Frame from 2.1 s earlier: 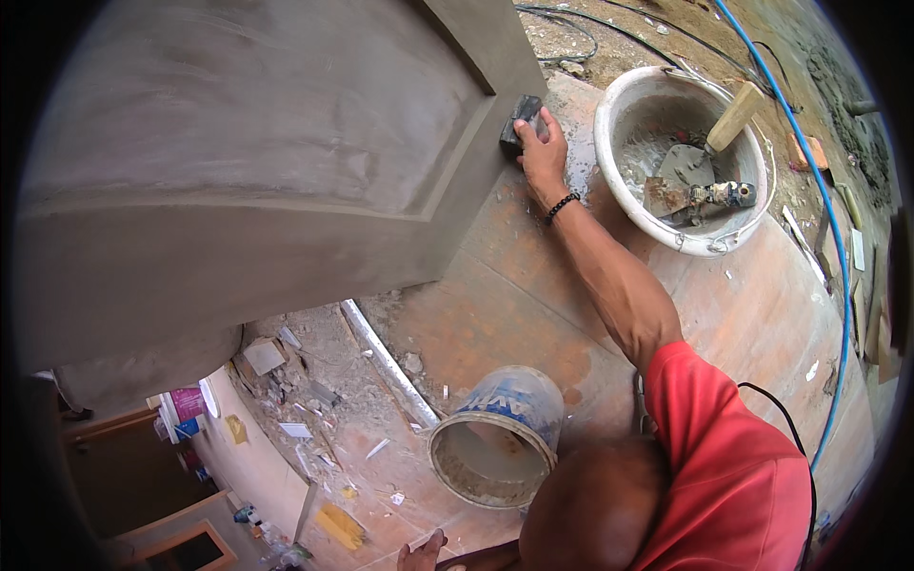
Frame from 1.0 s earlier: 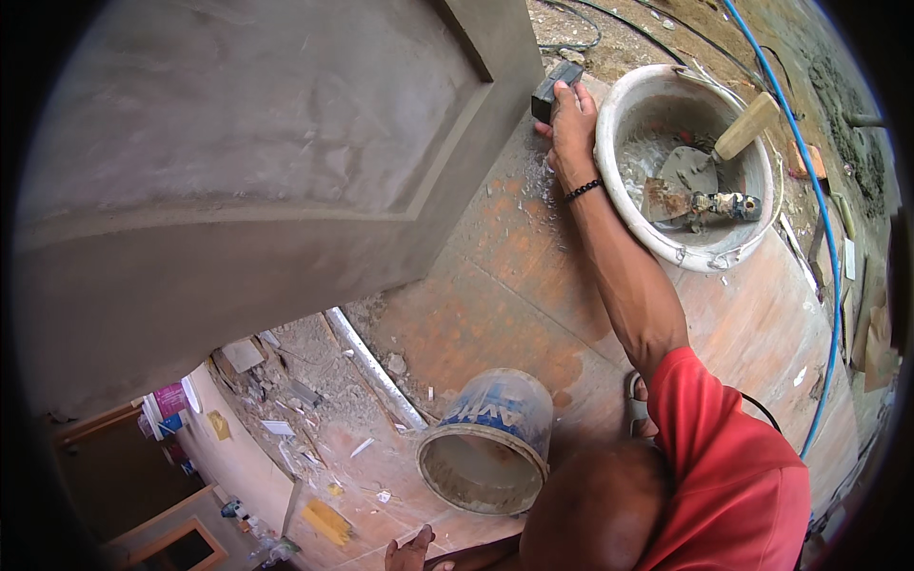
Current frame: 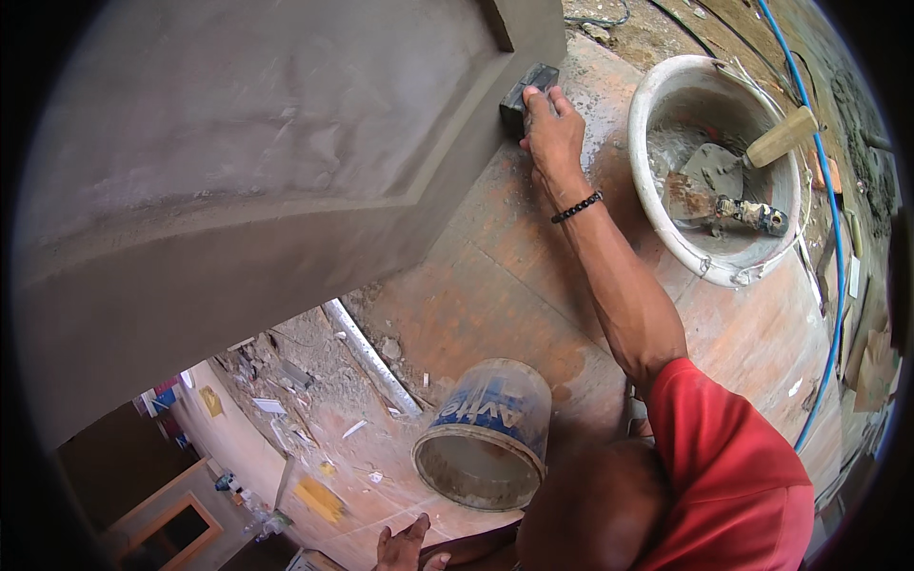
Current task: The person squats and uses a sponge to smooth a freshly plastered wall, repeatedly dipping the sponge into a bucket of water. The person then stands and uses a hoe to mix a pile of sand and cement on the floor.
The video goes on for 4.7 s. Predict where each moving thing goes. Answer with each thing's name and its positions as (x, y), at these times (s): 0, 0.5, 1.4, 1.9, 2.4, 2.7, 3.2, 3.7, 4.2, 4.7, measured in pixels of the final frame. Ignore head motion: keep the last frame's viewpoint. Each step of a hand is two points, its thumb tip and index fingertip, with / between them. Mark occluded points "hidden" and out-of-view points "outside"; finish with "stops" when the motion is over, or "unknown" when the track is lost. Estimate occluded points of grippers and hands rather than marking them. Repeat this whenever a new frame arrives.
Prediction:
dark sponge block: (528, 97) (486, 192) (422, 281) (508, 105) (542, 57) (462, 202) (439, 226) (552, 56) (551, 16) (541, 48)
left hand: (441, 556)/(421, 528) (453, 556)/(430, 524) outside/(435, 542) outside/(435, 545) (452, 565)/(431, 537) (451, 556)/(431, 527) (457, 550)/(437, 518) (441, 549)/(424, 522) (441, 536)/(424, 507) (457, 549)/(438, 519)
right hand: (518, 91)/(544, 90) (491, 192)/(509, 178) (424, 278)/(444, 259) (493, 115)/(523, 108) (537, 67)/(562, 64) (465, 200)/(485, 182) (444, 216)/(472, 189) (548, 53)/(569, 53) (545, 29)/(573, 18) (532, 57)/(558, 51)

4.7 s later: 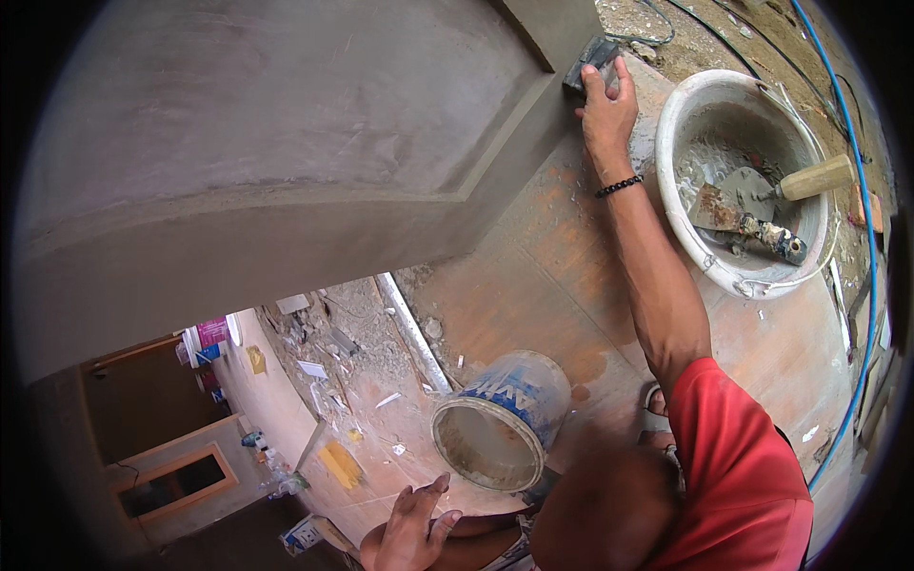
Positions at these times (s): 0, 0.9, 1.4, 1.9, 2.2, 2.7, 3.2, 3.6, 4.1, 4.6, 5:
dark sponge block: (591, 66) (480, 437) (479, 422) (459, 453) (466, 433) (470, 423) (536, 410) (625, 385) (681, 452) (528, 262) (487, 213)
blue-labelled water bucket: (500, 423) (500, 423) (500, 423) (500, 423) (500, 423) (501, 426) (546, 401) (625, 378) (640, 384) stops
left hand: (450, 517)/(440, 485) (459, 552)/(435, 519) (462, 563)/(439, 531) (438, 570)/(413, 534) (416, 487)/(401, 446) (461, 436)/(471, 401) (488, 402)/(507, 357) (562, 361)/(591, 323) (505, 406)/(525, 362) (501, 448)/(520, 428) (479, 432)/(494, 412)
right hand: (581, 75)/(609, 69) (499, 455)/(485, 443) (495, 438)/(492, 426) (488, 460)/(468, 451) (484, 449)/(471, 440) (490, 444)/(490, 431) (550, 441)/(527, 417) (615, 415)/(609, 373) (663, 495)/(712, 438) (530, 264)/(538, 241) (477, 204)/(497, 194)

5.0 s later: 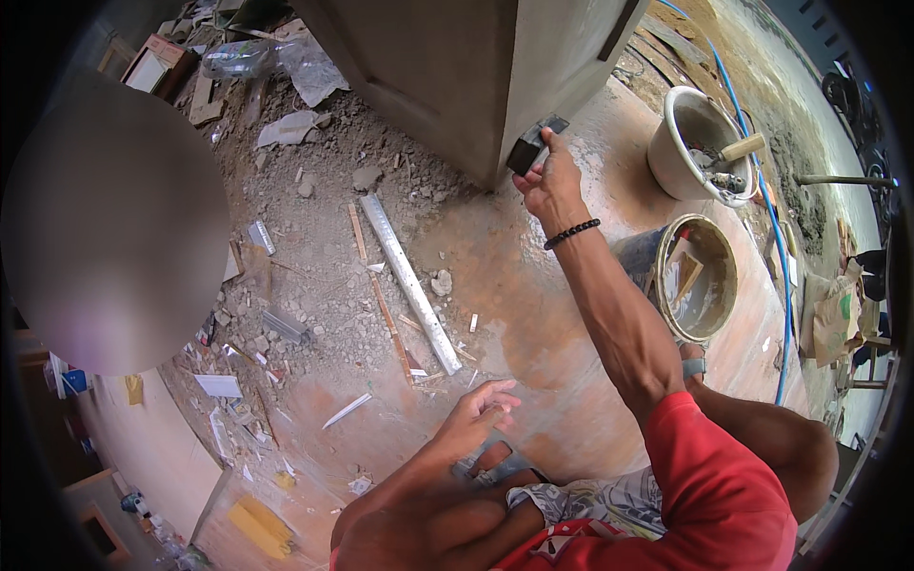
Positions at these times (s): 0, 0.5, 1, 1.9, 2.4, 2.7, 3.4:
dark sponge block: (534, 146) (558, 164) (616, 58) (566, 163) (545, 80) (629, 70) (546, 73)
left hand: (507, 408)/(512, 384) (513, 401)/(519, 377) (505, 401)/(510, 379) (487, 407)/(488, 384) (483, 421)/(484, 399) (483, 416)/(483, 394) (475, 432)/(475, 414)
right hand: (541, 129)/(539, 135) (566, 153)/(566, 155) (645, 72)/(629, 57) (576, 153)/(575, 153) (554, 78)/(569, 72) (647, 70)/(644, 61) (556, 72)/(566, 81)

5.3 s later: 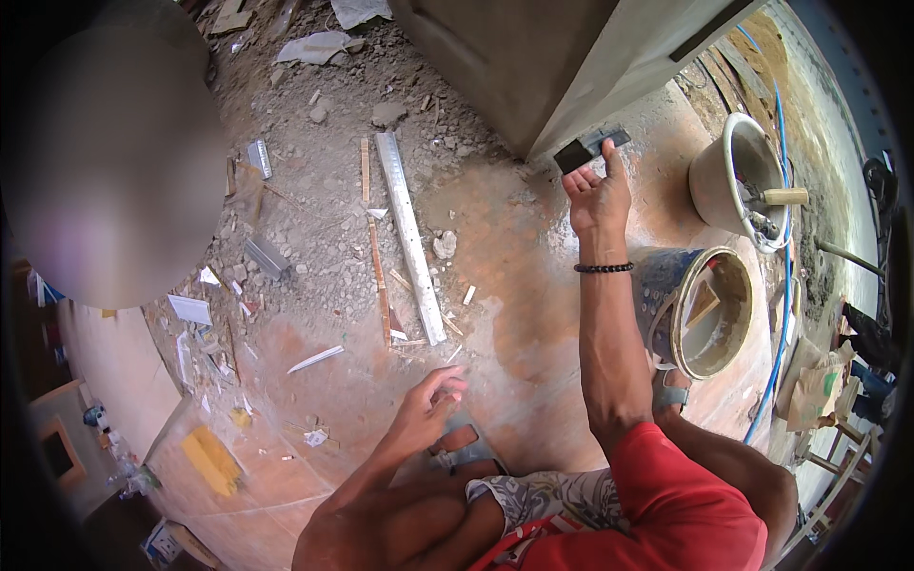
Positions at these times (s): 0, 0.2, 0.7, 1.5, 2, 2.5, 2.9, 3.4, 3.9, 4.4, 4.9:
dark sponge block: (590, 150) (586, 110) (603, 142) (639, 109) (639, 43) (630, 56) (696, 99) (586, 107) (578, 141) (779, 66) (566, 123)
right hand: (606, 141)/(603, 146) (598, 97)/(595, 106) (623, 131)/(621, 137) (646, 112)/(667, 110) (622, 62)/(680, 53) (603, 78)/(676, 53) (701, 114)/(710, 106) (605, 97)/(601, 98) (594, 133)/(597, 138) (814, 94)/(793, 60) (577, 115)/(582, 126)

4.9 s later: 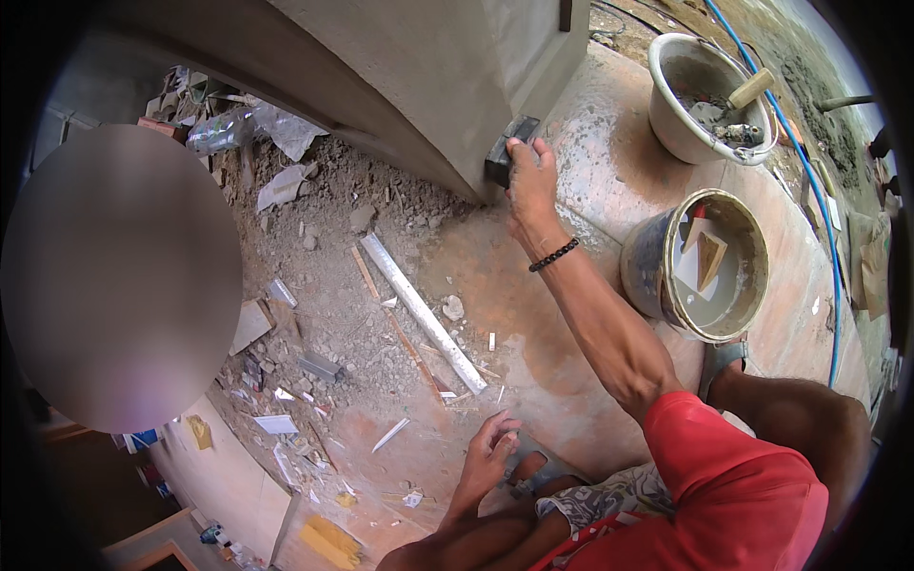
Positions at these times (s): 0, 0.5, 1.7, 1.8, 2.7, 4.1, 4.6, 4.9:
dark sponge block: (510, 150) (556, 115) (581, 128) (566, 117) (507, 117) (530, 68) (600, 34) (527, 153)
left hand: (512, 434)/(508, 411) (510, 424)/(505, 399) (517, 429)/(513, 402) (518, 428)/(514, 401) (401, 449)/(386, 420) (402, 485)/(396, 442) (408, 476)/(404, 432) (405, 490)/(398, 447)
right hand: (510, 141)/(529, 142) (567, 108)/(579, 101) (600, 128)/(587, 117) (584, 114)/(576, 106) (500, 129)/(537, 112) (534, 41)/(531, 65) (600, 37)/(602, 24) (524, 157)/(546, 147)

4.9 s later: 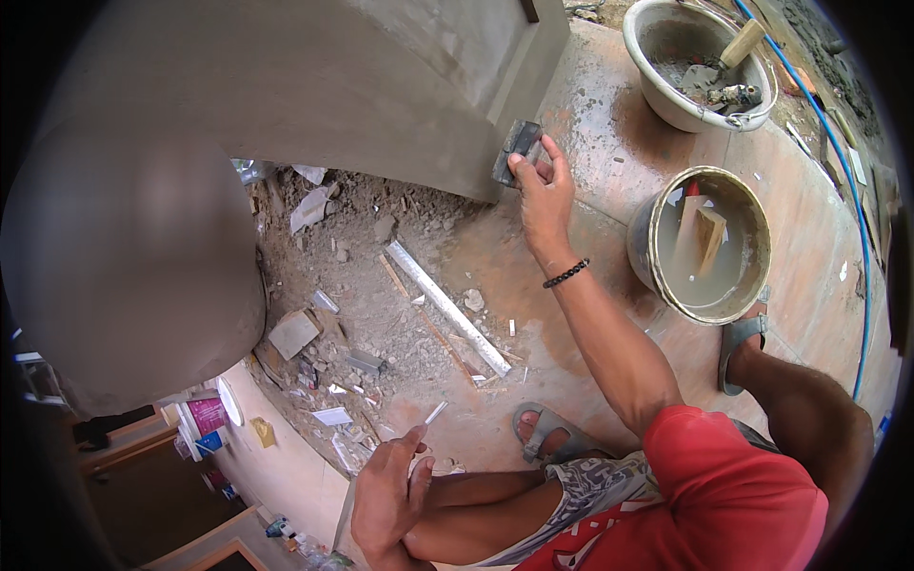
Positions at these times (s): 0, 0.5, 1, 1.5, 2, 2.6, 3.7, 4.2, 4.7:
dark sponge block: (517, 153) (518, 148) (480, 94) (462, 61) (404, 39) (627, 166) (713, 262) (694, 192) (524, 175)
left hand: (427, 464)/(419, 428) (432, 462)/(425, 425) (438, 473)/(429, 436) (456, 480)/(442, 442) (460, 485)/(447, 447) (488, 509)/(488, 467) (568, 420)/(570, 397) (571, 430)/(575, 407) (578, 424)/(581, 403)
right hand: (512, 159)/(537, 141) (506, 151)/(526, 134) (463, 118)/(499, 70) (445, 94)/(487, 27) (392, 77)/outside (626, 185)/(632, 124) (689, 252)/(709, 249) (702, 204)/(709, 145) (524, 164)/(535, 160)

